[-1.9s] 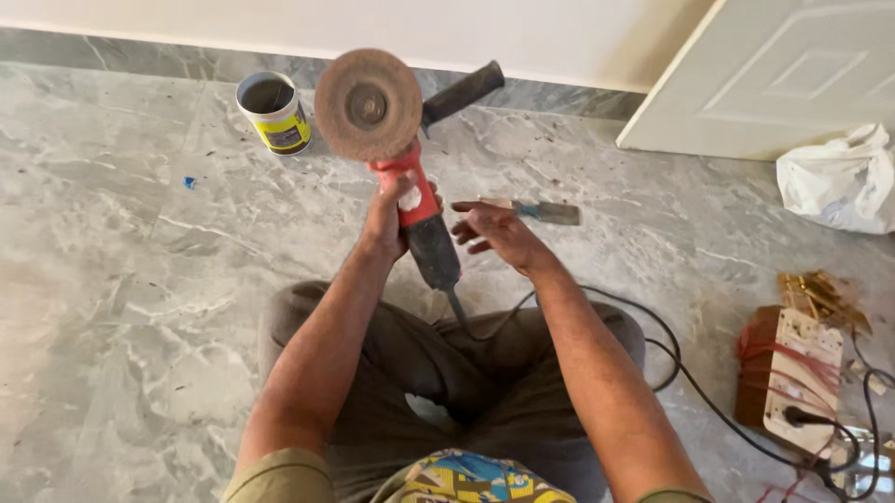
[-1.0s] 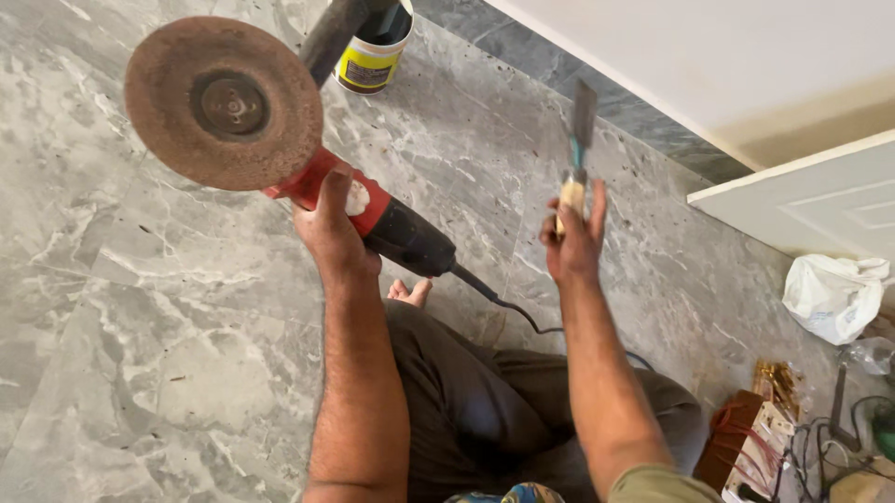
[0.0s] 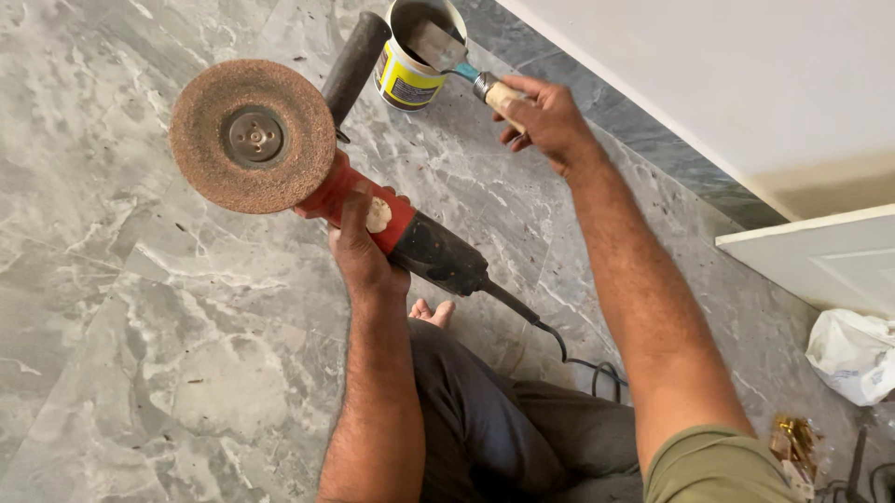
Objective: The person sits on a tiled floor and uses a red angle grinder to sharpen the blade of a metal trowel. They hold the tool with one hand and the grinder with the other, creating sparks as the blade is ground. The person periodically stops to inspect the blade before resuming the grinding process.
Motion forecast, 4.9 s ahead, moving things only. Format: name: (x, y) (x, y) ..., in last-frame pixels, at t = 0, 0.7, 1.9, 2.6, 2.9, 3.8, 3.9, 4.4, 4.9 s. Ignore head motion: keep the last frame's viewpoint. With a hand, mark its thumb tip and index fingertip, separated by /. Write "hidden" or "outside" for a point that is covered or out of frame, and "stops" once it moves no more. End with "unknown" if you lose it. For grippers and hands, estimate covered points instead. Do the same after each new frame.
red angle grinder: (340, 191) (336, 190) (324, 182) (326, 188) (343, 187) (496, 238) stops
wide chisel-like trowel with blue neck and wooden handle: (467, 73) (449, 70) (462, 76) (483, 68) (534, 131) (628, 306) (628, 308) (623, 307) (621, 314)
left hand: (360, 193)/(361, 184) (359, 193)/(363, 187) (345, 190)/(349, 179) (352, 189)/(354, 184) (368, 188)/(366, 181) (521, 249)/(505, 234) (521, 252)/(506, 237) (521, 251)/(501, 237) (520, 252)/(498, 233)
right hand: (508, 107)/(504, 83) (485, 100)/(495, 76) (484, 233)/(470, 176) (492, 90)/(485, 63) (554, 161)/(524, 138) (583, 300)/(597, 269) (581, 299)/(595, 270) (576, 297)/(589, 266) (571, 306)/(586, 275)

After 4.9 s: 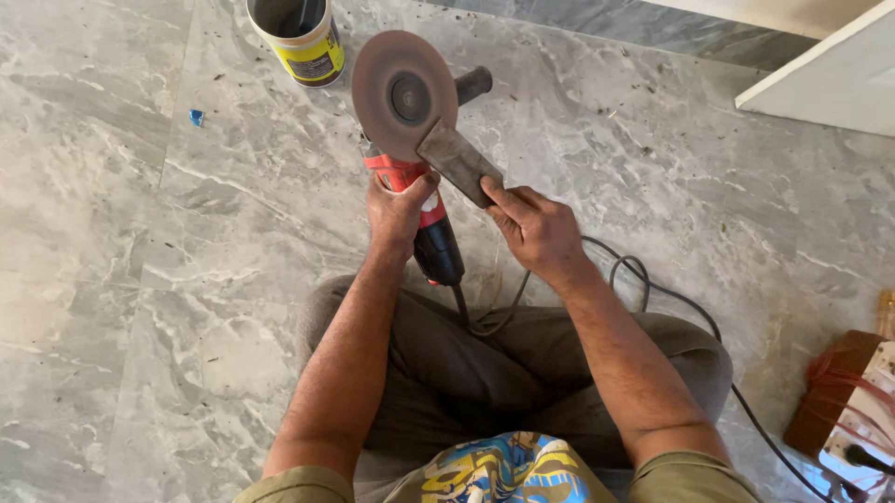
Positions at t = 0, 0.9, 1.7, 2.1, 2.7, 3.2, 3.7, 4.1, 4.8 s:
red angle grinder: (406, 173) (400, 175) (404, 177) (401, 175) (389, 169) (394, 169) (536, 189) (638, 174) (631, 172)
wide chisel-like trowel with blue neck and wooden handle: (496, 204) (493, 213) (505, 202) (493, 212) (540, 198) (453, 185) (453, 185) (454, 185) (211, 4)
left hand: (433, 177)/(413, 165) (429, 177)/(408, 166) (433, 180)/(410, 168) (432, 179)/(408, 162) (416, 171)/(404, 162) (412, 171)/(406, 159) (523, 201)/(542, 180) (460, 161)/(433, 149) outside
right hand: (486, 214)/(483, 178) (479, 225)/(475, 189) (488, 213)/(486, 177) (480, 224)/(474, 189) (548, 187)/(530, 188) (464, 162)/(466, 152) (568, 262)/(500, 248) (615, 249)/(588, 212) (598, 232)/(579, 211)

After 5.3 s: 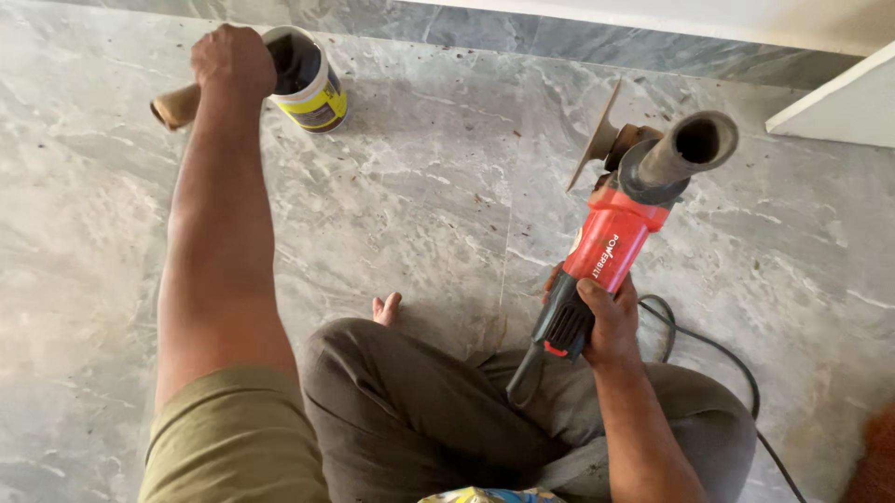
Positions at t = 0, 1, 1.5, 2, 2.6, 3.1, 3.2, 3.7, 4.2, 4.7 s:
red angle grinder: (622, 221) (552, 243) (561, 235) (560, 233) (563, 230) (552, 244) (549, 244) (525, 249) (564, 233) (550, 241)
wide chisel-like trowel with blue neck and wooden handle: (238, 84) (460, 216) (458, 216) (452, 214) (440, 213) (440, 211) (441, 213) (442, 224) (432, 214) (440, 214)
left hand: (256, 59)/(250, 55) (466, 212)/(476, 215) (465, 207)/(471, 204) (457, 210)/(463, 205) (442, 204)/(450, 207) (436, 209)/(433, 191) (440, 211)/(438, 194) (448, 214)/(445, 198) (433, 208)/(441, 212) (441, 213)/(438, 197)
right hand: (585, 284)/(576, 257) (518, 302)/(589, 236) (524, 297)/(597, 232) (522, 293)/(593, 233) (526, 289)/(599, 232) (521, 301)/(588, 239) (519, 302)/(584, 238) (500, 302)/(561, 237) (525, 289)/(598, 234) (520, 299)/(587, 237)

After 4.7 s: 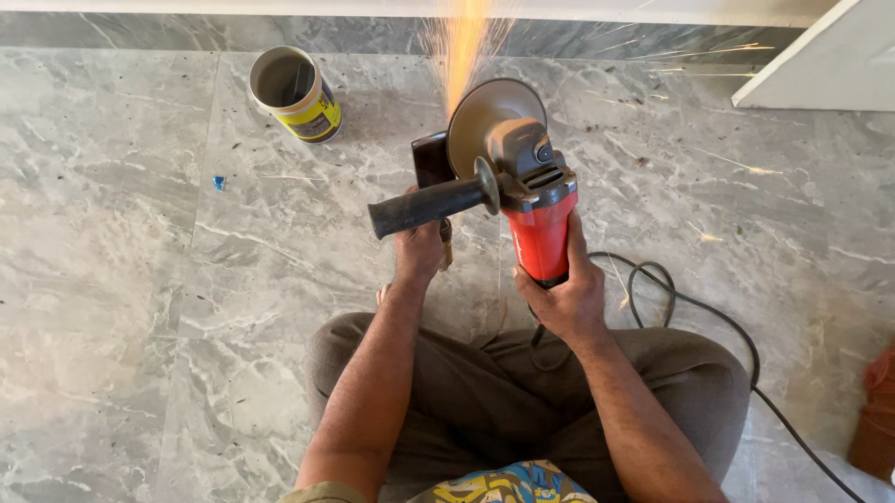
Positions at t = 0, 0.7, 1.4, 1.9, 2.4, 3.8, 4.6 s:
red angle grinder: (540, 214) (533, 213) (538, 207) (587, 198) (587, 207) (534, 219) (515, 229)
wide chisel-like trowel with blue neck and wooden handle: (438, 204) (435, 208) (435, 209) (225, 131) (225, 83) (442, 210) (446, 229)
left hand: (438, 204)/(435, 190) (439, 205)/(443, 201) (435, 203)/(441, 204) (250, 116)/(251, 108) (246, 94)/(237, 86) (447, 209)/(455, 209) (448, 212)/(447, 207)
right hand: (518, 270)/(573, 206) (511, 267)/(566, 203) (514, 265)/(570, 202) (543, 252)/(602, 195) (541, 258)/(599, 202) (510, 274)/(564, 209) (498, 283)/(547, 218)

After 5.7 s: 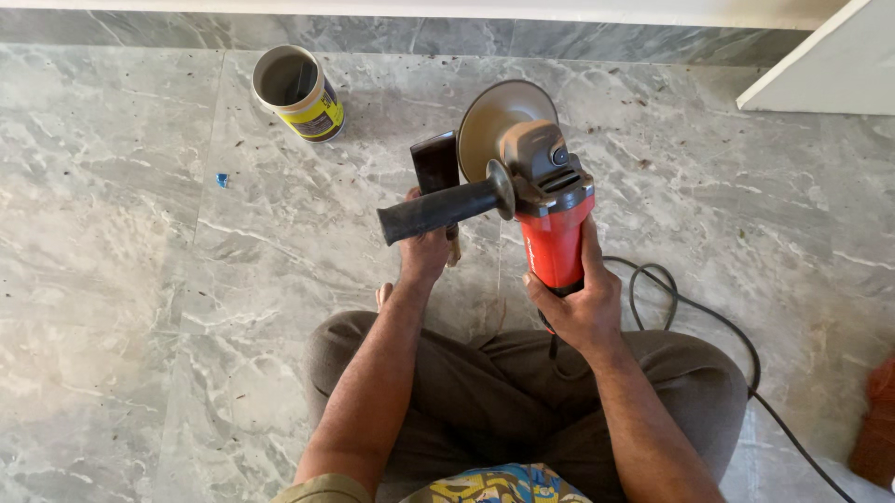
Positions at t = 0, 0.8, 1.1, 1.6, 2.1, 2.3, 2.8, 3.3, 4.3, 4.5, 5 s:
red angle grinder: (554, 219) (545, 224) (538, 224) (541, 221) (553, 214) (579, 204) (580, 202) (572, 207) (526, 233) stops
wide chisel-like trowel with blue neck and wooden handle: (443, 200) (448, 210) (448, 222) (443, 213) (443, 211) (415, 202) (219, 105) (236, 102) (438, 209) stops
left hand: (441, 206)/(435, 192) (453, 212)/(451, 203) (451, 213)/(452, 203) (452, 215)/(456, 213) (442, 211)/(449, 211) (415, 200)/(415, 191) (231, 95)/(231, 92) (254, 93)/(248, 93) (442, 208)/(438, 194) (446, 214)/(442, 200) (438, 211)/(439, 202)
right hand: (529, 276)/(586, 208) (524, 281)/(579, 213) (518, 281)/(571, 212) (521, 279)/(575, 212) (529, 273)/(588, 208) (541, 264)/(606, 201) (544, 264)/(601, 203) (538, 267)/(592, 205) (505, 289)/(554, 224) (506, 287)/(554, 221) (510, 285)/(559, 218)

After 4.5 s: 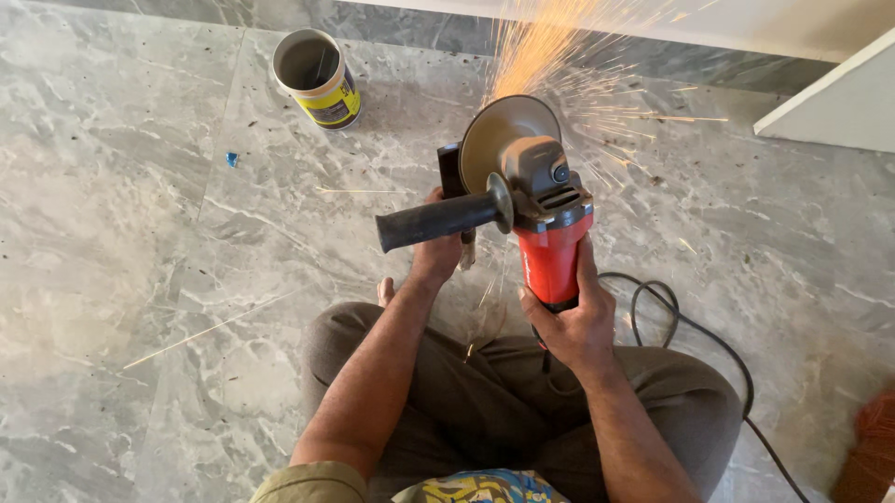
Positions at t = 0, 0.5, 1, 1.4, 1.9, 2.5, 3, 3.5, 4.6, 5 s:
red angle grinder: (551, 238) (554, 232) (536, 240) (572, 227) (551, 233) (527, 240) (560, 225) (551, 232) (540, 234) (570, 228)
wide chisel-like trowel with blue neck and wooden handle: (459, 207) (456, 207) (455, 237) (443, 197) (450, 204) (454, 238) (442, 203) (449, 205) (445, 211) (441, 203)
left hand: (464, 210)/(460, 196) (455, 207)/(458, 197) (462, 211)/(458, 200) (440, 205)/(436, 191) (451, 204)/(447, 191) (458, 207)/(453, 196) (442, 209)/(445, 214) (449, 210)/(448, 196) (450, 214)/(450, 208) (443, 208)/(448, 209)
right hand: (523, 291)/(581, 227) (527, 290)/(586, 225) (515, 293)/(570, 230) (535, 282)/(600, 223) (526, 290)/(584, 224) (507, 293)/(562, 227) (529, 281)/(593, 223) (523, 287)/(583, 228) (516, 290)/(573, 227) (534, 280)/(604, 222)

